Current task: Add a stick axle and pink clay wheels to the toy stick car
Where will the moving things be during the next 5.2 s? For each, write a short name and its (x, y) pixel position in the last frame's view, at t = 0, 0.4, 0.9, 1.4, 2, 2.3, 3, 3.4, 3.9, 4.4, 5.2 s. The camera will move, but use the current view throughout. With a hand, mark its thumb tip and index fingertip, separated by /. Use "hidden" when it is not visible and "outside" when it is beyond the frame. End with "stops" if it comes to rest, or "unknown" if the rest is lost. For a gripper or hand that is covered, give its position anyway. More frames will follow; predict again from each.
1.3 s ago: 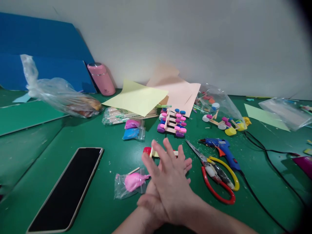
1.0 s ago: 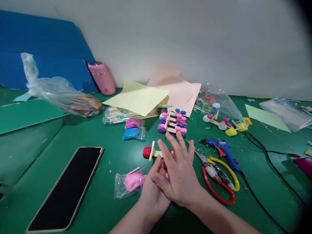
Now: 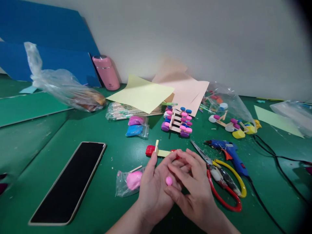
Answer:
small piece of pink clay: (169, 181) (172, 178) (178, 175) (177, 173) (178, 173) (177, 174) (176, 173) (181, 172) (177, 174) (178, 174) (181, 172)
left hand: (159, 152)/(181, 151) (165, 155)/(184, 157) (174, 161)/(185, 161) (181, 173)/(182, 176) (181, 174)/(183, 175) (180, 174)/(181, 177) (178, 170)/(178, 178) (176, 169)/(185, 176) (181, 173)/(180, 177) (181, 173)/(181, 180) (179, 171)/(185, 176)
right hand: (171, 185)/(168, 168) (173, 180)/(172, 174) (178, 178)/(177, 170) (177, 178)/(176, 166) (178, 175)/(174, 170) (178, 177)/(173, 169) (174, 183)/(173, 165) (179, 175)/(177, 168) (174, 184)/(173, 166) (178, 178)/(173, 171) (179, 175)/(176, 167)

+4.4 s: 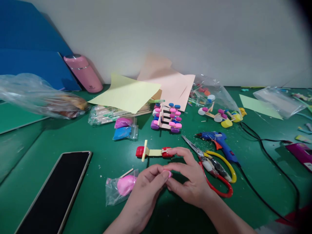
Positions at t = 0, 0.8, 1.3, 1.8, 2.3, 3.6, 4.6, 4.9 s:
left hand: (170, 172)/(171, 179) (168, 170)/(174, 175) (167, 169)/(170, 172) (170, 173)/(175, 181) (171, 174)/(175, 183) (172, 175)/(174, 176) (171, 171)/(173, 173) (169, 171)/(168, 177)
right hand: (168, 177)/(163, 171) (169, 174)/(165, 167) (166, 181)/(163, 162) (168, 177)/(160, 169) (168, 177)/(161, 171) (168, 177)/(163, 169) stops

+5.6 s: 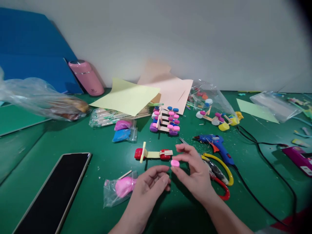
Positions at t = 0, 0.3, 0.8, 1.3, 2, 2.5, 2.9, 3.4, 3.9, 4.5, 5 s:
small piece of pink clay: (175, 163) (165, 151) (162, 152) stops
left hand: (168, 174)/(171, 170) (161, 174)/(164, 174) (165, 178)/(171, 176) (164, 179)/(171, 170) (162, 179)/(169, 170) (163, 179)/(169, 172) (163, 179)/(169, 169) (163, 178)/(169, 168) (162, 178)/(164, 158) (163, 179)/(163, 157) (162, 178)/(164, 160)
right hand: (174, 167)/(172, 161) (166, 155)/(163, 149) (162, 156)/(160, 149) (161, 156)/(159, 150) (161, 157)/(158, 148) (162, 155)/(159, 149) (162, 153)/(159, 151) (161, 154)/(158, 152) (162, 155)/(159, 152) (162, 158)/(158, 149) (164, 158)/(160, 145)

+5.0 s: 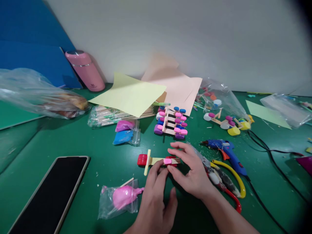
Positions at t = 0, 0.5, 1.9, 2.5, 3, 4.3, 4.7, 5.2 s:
left hand: (169, 189)/(171, 168) (169, 191)/(171, 167) (168, 181)/(172, 159) (168, 182)/(171, 160) (167, 182)/(171, 160) (169, 179)/(166, 158) stops
right hand: (172, 167)/(167, 152) (170, 166)/(167, 154) (169, 163)/(164, 157) (171, 163)/(165, 156) (170, 162)/(165, 156) (170, 162)/(165, 157) (170, 163)/(165, 155) (169, 163)/(164, 158)

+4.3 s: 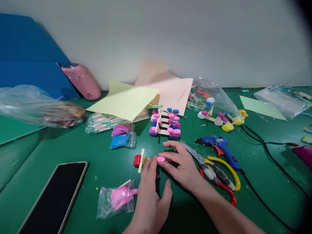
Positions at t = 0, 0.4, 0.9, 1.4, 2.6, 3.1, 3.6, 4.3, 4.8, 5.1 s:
left hand: (163, 178)/(160, 158) (163, 179)/(159, 158) (163, 179)/(160, 158) (163, 179)/(159, 158) (159, 165)/(161, 155) (161, 164)/(164, 155) (161, 164)/(164, 154) (163, 167)/(162, 156) stops
right hand: (162, 161)/(158, 157) (163, 162)/(158, 155) (162, 162)/(157, 158) (161, 164)/(157, 153) (168, 162)/(163, 157) (167, 160)/(162, 157) (167, 161)/(162, 157) (169, 161)/(162, 156) (178, 154)/(178, 158) (177, 153)/(175, 157)

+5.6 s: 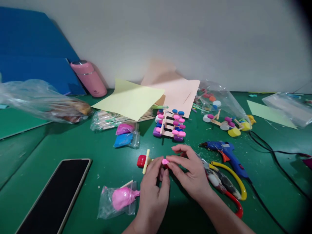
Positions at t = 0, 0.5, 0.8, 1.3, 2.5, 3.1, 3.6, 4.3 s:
left hand: (167, 170)/(168, 159) (167, 170)/(169, 160) (167, 171)/(169, 161) (167, 172)/(169, 160) (165, 172)/(164, 160) (168, 163)/(169, 163) (164, 167)/(167, 161) (165, 173)/(165, 160)
right hand: (171, 164)/(166, 159) (170, 163)/(163, 160) (170, 163)/(163, 160) (170, 165)/(164, 158) (171, 168)/(169, 158) (171, 166)/(167, 162) (175, 169)/(170, 163) (176, 176)/(168, 166)

